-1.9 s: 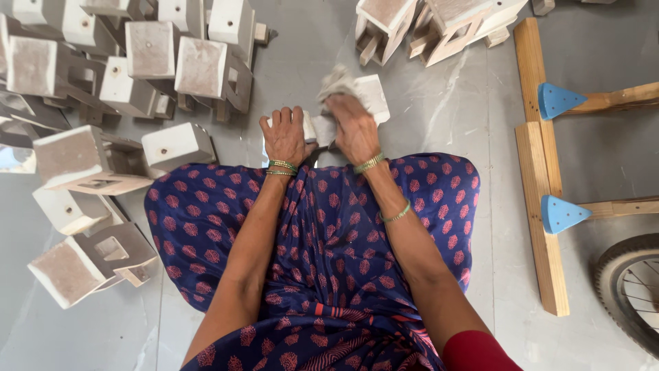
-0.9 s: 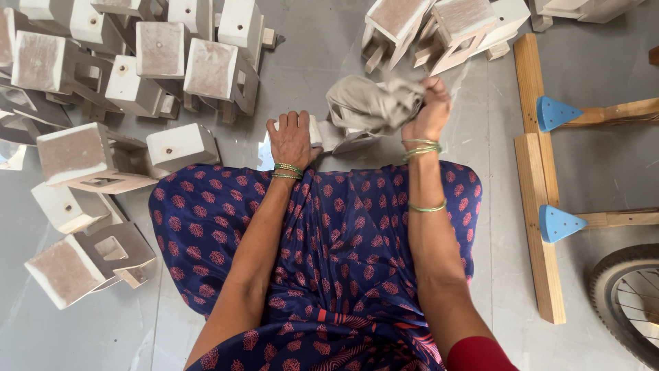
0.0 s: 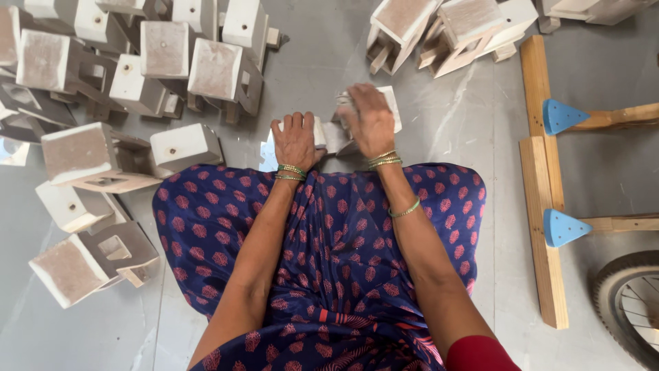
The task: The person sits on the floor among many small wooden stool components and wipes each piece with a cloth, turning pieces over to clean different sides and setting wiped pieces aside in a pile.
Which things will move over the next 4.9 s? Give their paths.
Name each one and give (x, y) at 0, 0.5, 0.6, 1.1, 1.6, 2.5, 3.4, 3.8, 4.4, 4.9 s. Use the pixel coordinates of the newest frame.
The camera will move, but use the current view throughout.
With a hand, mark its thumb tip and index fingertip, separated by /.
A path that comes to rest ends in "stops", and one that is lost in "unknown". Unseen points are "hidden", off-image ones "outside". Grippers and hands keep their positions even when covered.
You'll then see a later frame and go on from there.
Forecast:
grey wiping cloth: (352, 107) (374, 109) (367, 107) (368, 94) (371, 95) (351, 118) (346, 110) (337, 122) (311, 123) (303, 131)
left hand: (322, 151)/(309, 119) (322, 151)/(308, 119) (323, 150)/(309, 119) (322, 151)/(309, 117) (321, 150)/(309, 118) (324, 154)/(316, 119) (348, 120)/(340, 102) (339, 128)/(332, 111) (313, 138)/(317, 112) (315, 146)/(314, 120)
right hand: (349, 108)/(350, 93) (366, 101)/(370, 88) (353, 101)/(363, 82) (356, 90)/(362, 66) (362, 87)/(369, 68) (349, 112)/(350, 93) (373, 105)/(375, 103) (375, 104)/(375, 104) stops

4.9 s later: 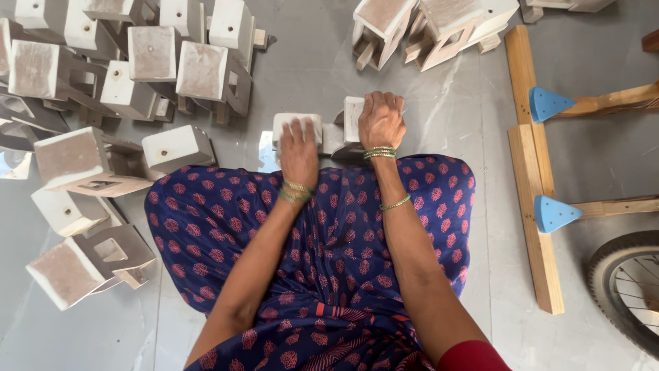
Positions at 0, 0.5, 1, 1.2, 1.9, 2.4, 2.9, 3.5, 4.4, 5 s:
grey wiping cloth: (295, 130) (287, 124) (293, 125) (295, 125) (285, 120) (294, 118) (272, 129) (269, 133) (269, 138) (269, 132)
left hand: (308, 144)/(305, 119) (302, 116)/(298, 95) (322, 116)/(320, 100) (327, 118)/(325, 108) (291, 118)/(293, 94) (299, 123)/(301, 104) (274, 119)/(272, 116) (272, 126)/(266, 134) (275, 132)/(267, 140) (252, 118)/(256, 122)

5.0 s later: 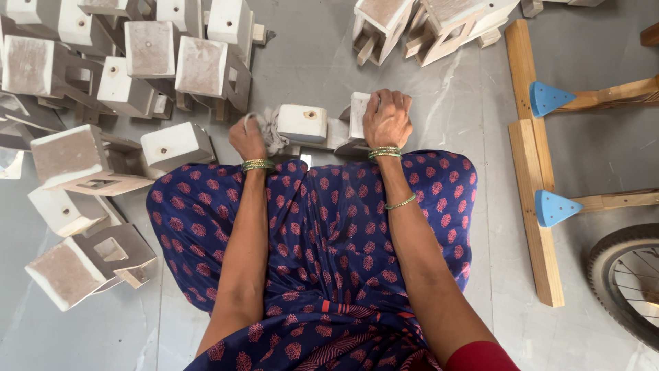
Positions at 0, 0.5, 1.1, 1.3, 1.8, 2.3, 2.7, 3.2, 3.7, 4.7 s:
grey wiping cloth: (268, 129) (272, 127) (272, 124) (273, 113) (264, 108) (301, 116) (298, 122) (309, 123) (297, 118) (304, 117)
left hand: (251, 114)/(255, 118) (266, 114)/(266, 127) (267, 116)/(269, 122) (268, 113)/(274, 115) (246, 96)/(255, 93) (282, 102)/(289, 92) (328, 132)/(308, 99) (340, 134)/(339, 110) (326, 124)/(322, 96) (308, 120)/(296, 112)
right hand: (374, 95)/(376, 98) (375, 96)/(376, 98) (375, 97)/(377, 98) (375, 96)/(377, 98) (374, 96)/(376, 97) (375, 96)/(376, 97) (374, 98)/(377, 98) (374, 97)/(376, 98) (373, 98)/(376, 98) (357, 89)/(371, 87)

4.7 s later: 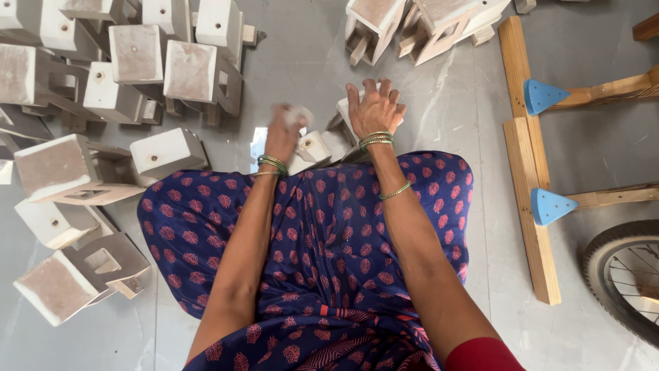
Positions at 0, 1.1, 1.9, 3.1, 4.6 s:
grey wiping cloth: (298, 117) (291, 148) (308, 138) (292, 126) (334, 164)
white wooden piece shaped like a toy train engine: (336, 138) (335, 143) (336, 142) (310, 94) (307, 97)
left hand: (301, 121)/(290, 113) (297, 145)/(281, 163) (309, 136)/(305, 148) (257, 122)/(278, 104) (321, 161)/(298, 113)
right hand: (350, 89)/(365, 86) (350, 92)/(357, 92) (349, 93)/(356, 93) (337, 135)/(346, 113) (330, 147)/(332, 143)

